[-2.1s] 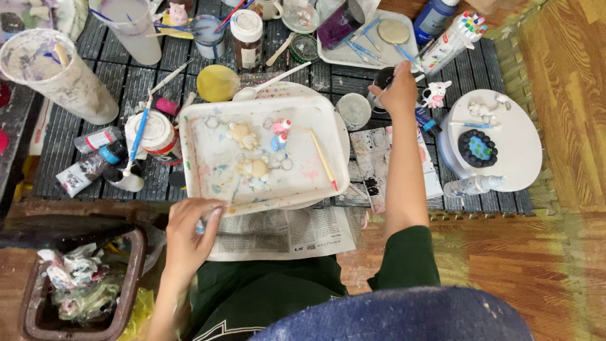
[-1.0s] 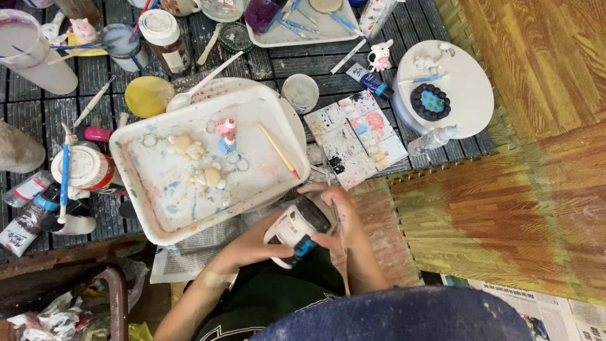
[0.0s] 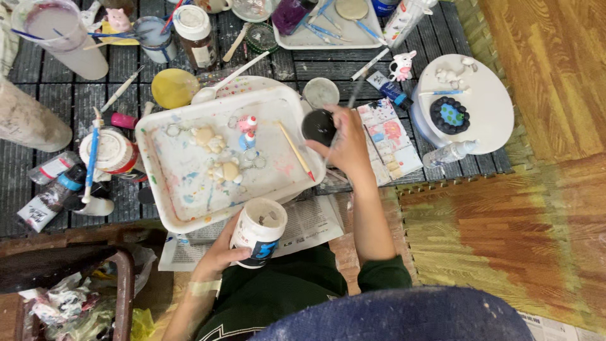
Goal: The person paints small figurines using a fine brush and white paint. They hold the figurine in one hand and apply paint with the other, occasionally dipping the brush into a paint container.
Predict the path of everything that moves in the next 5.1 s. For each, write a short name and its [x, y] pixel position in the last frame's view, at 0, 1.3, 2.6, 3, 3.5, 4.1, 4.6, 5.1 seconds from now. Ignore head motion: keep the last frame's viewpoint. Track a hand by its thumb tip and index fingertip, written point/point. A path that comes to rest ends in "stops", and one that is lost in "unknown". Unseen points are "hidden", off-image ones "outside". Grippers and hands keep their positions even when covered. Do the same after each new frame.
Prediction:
white paint jar: [258, 233] [243, 194] [249, 199] [252, 204] [252, 204] [253, 204] [254, 204] [254, 198]
black jar lid: [319, 127] [300, 112] stops
thin grey paintbrush: [348, 109] [333, 224] [354, 176] [424, 153] [423, 145] [423, 146] [420, 151] [417, 172]
left hand: [248, 255]/[253, 208] [262, 202]/[222, 183] [264, 211]/[232, 187] [270, 213]/[234, 193] [271, 213]/[234, 191] [271, 213]/[234, 192] [270, 214]/[235, 193] [272, 210]/[234, 182]
right hand: [306, 148]/[328, 115] [316, 217]/[321, 214] [385, 169]/[379, 173] [430, 147]/[431, 153] [427, 137]/[431, 143] [423, 141]/[430, 145] [419, 148]/[426, 147] [420, 166]/[424, 168]

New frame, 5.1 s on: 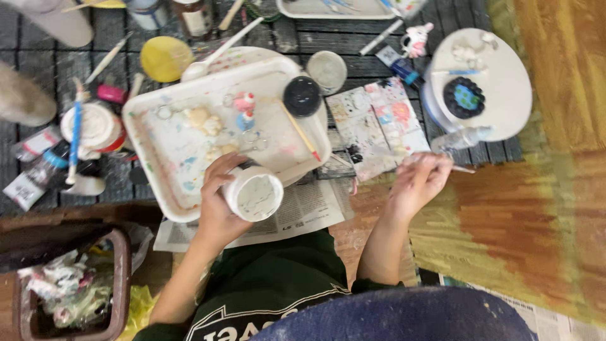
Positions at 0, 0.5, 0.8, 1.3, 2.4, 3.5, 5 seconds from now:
white paint jar: [253, 191] [246, 190] [237, 189] [214, 218] [117, 236] [158, 193] [245, 262]
thin grey paintbrush: [426, 164] [317, 211] [343, 186] [238, 175] [59, 224] [110, 177] [223, 215]
blue sculpting tool with white tips: [76, 134] [76, 134] [76, 134] [76, 134] [135, 96] [224, 182] [257, 157]
left hand: [271, 203]/[231, 175] [267, 203]/[223, 169] [259, 202]/[211, 162] [235, 241]/[211, 184] [154, 246]/[90, 211] [193, 191]/[119, 168] [249, 259]/[234, 219]
right hand: [430, 157]/[433, 160] [304, 208]/[323, 206] [361, 177]/[362, 179] [243, 177]/[253, 173] [171, 115]/[154, 107] [259, 179]/[263, 172] [284, 167]/[293, 167]

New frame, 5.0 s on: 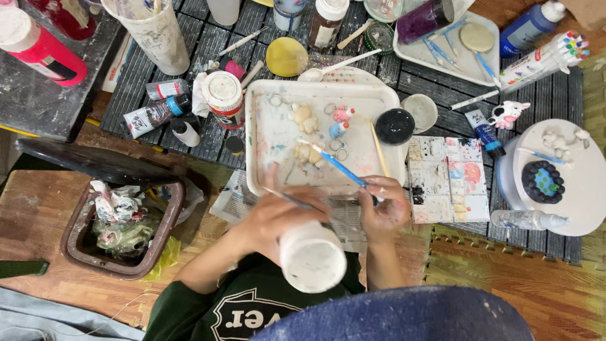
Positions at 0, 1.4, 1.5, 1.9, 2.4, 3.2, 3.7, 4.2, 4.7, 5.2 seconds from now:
white paint jar: [312, 255] [306, 248] [300, 247] [318, 203] [362, 194] [375, 173] [367, 169] [369, 164] stops
thin grey paintbrush: [308, 206] [304, 202] [302, 200] [306, 164] [359, 161] [403, 125] [403, 135] [303, 105] [189, 70] [188, 74]
blue sculpting tool with white tips: [343, 169] [350, 173] [353, 171] [389, 166] [473, 189] [434, 166] [443, 183] [362, 212] [315, 176] [325, 172]
crumpled white tissue: [200, 94] [200, 94] [200, 94] [200, 94] [200, 94] [200, 94] [200, 94] [200, 94] [200, 94] [213, 100]
left hand: [312, 254]/[319, 214] [313, 244]/[318, 211] [310, 234]/[312, 208] [326, 220]/[320, 168] [356, 219]/[368, 168] [380, 197]/[377, 154] [371, 196]/[359, 133] [308, 186]/[318, 175] [202, 100]/[188, 92] [200, 71]/[194, 66]
right hand: [363, 187]/[374, 190] [369, 190]/[378, 191] [371, 189]/[381, 192] [392, 186]/[398, 186] [434, 192]/[421, 192] [412, 166]/[416, 173] [408, 178]/[414, 189] [328, 207]/[333, 210] [308, 186]/[297, 195] [320, 185]/[306, 197]

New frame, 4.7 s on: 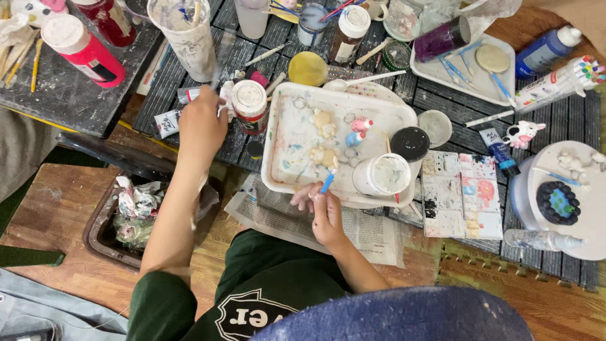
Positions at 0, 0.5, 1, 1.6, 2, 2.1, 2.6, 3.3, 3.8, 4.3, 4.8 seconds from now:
thin grey paintbrush: [217, 81] [217, 83] [217, 87] [211, 112] [220, 117] [227, 120] [232, 113] [218, 114] [209, 113] [135, 119] [222, 116]
blue sculpting tool with white tips: [328, 183] [338, 180] [326, 175] [303, 177] [302, 178] [299, 180] [294, 185] [290, 186] [288, 185] [293, 189] [293, 189]
crumpled white tissue: [226, 97] [238, 105] [254, 115] [278, 140] [279, 151] [275, 155] [291, 161] [282, 161] [279, 160] [240, 132] [276, 155]
left hand: [226, 108]/[214, 100] [226, 82]/[220, 78] [258, 118]/[239, 113] [275, 142]/[250, 140] [259, 147]/[257, 146] [261, 147]/[258, 146] [288, 158]/[263, 149] [275, 153]/[250, 149] [271, 150]/[245, 147] [226, 129]/[198, 141] [267, 158]/[246, 157]
right hand: [321, 192]/[309, 201] [332, 192]/[318, 204] [330, 188]/[322, 212] [313, 190]/[313, 216] [311, 192]/[312, 217] [310, 194]/[313, 219] [303, 197]/[308, 222] [300, 199]/[309, 223] [299, 199]/[308, 225] [307, 201]/[316, 227] [307, 201]/[314, 225]

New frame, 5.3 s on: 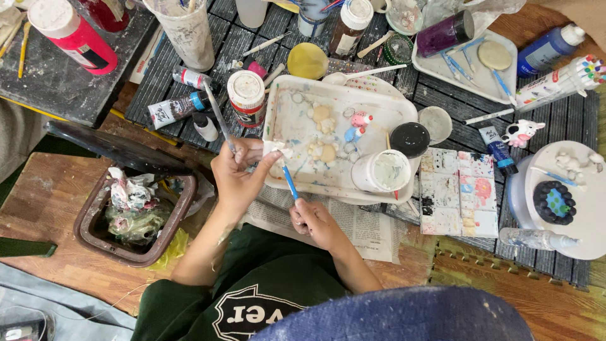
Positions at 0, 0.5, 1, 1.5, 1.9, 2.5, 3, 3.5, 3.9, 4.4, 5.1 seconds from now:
white paint jar: [382, 171] [382, 171] [382, 171] [382, 171] [382, 171] [382, 171] [382, 171] [376, 180] [365, 174] [365, 177] [368, 178]
thin grey paintbrush: [218, 114] [206, 114] [235, 109] [190, 82] [148, 57] [194, 92] [322, 145] [328, 161] [332, 173] [338, 177] [345, 177]
blue sculpting tool with white tips: [290, 183] [292, 182] [288, 183] [272, 180] [300, 182] [329, 186] [431, 200] [491, 245] [385, 210] [375, 189] [374, 196]
crumpled white tissue: [276, 150] [273, 149] [273, 151] [229, 131] [194, 94] [222, 100] stops
left hand: [273, 154]/[247, 155] [266, 155]/[240, 150] [275, 162]/[251, 158] [226, 131]/[210, 139] [202, 95]/[175, 93] [246, 136]/[220, 137] [334, 187]/[318, 164] [374, 201]/[365, 154] [366, 195]/[342, 160] [364, 199]/[344, 166] [365, 201]/[351, 163]
right hand: [300, 200]/[309, 224] [303, 199]/[310, 222] [296, 202]/[306, 225] [292, 199]/[301, 224] [311, 198]/[322, 219] [336, 205]/[340, 225] [425, 217]/[420, 211] [511, 283]/[503, 269] [399, 243]/[406, 238] [372, 210]/[382, 210] [394, 216]/[401, 212]

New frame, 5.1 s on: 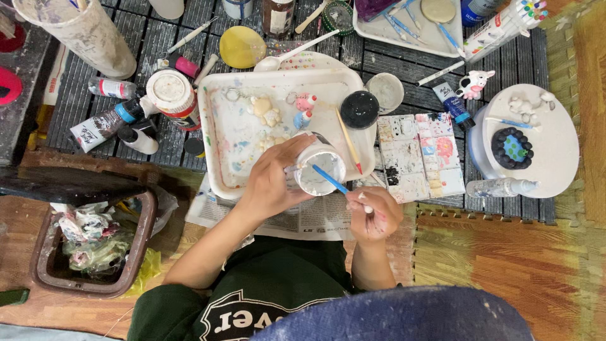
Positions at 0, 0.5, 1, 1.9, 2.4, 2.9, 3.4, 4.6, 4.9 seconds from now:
white paint jar: [317, 166] [317, 167] [320, 170] [328, 177] stops
blue sculpting tool with white tips: [330, 180] [377, 193] [470, 179] [441, 179] stops
left hand: [321, 188]/[295, 155] [323, 190]/[300, 145] [327, 194]/[302, 150] [334, 201]/[312, 149] [331, 204]/[320, 151] [331, 202]/[313, 152] [332, 202]/[310, 158] [333, 202]/[309, 149] [333, 201]/[311, 145]
right hand: [354, 196]/[359, 192] [421, 207]/[411, 202] [473, 209]/[468, 208] [446, 201]/[453, 201] [446, 200]/[450, 205] stops

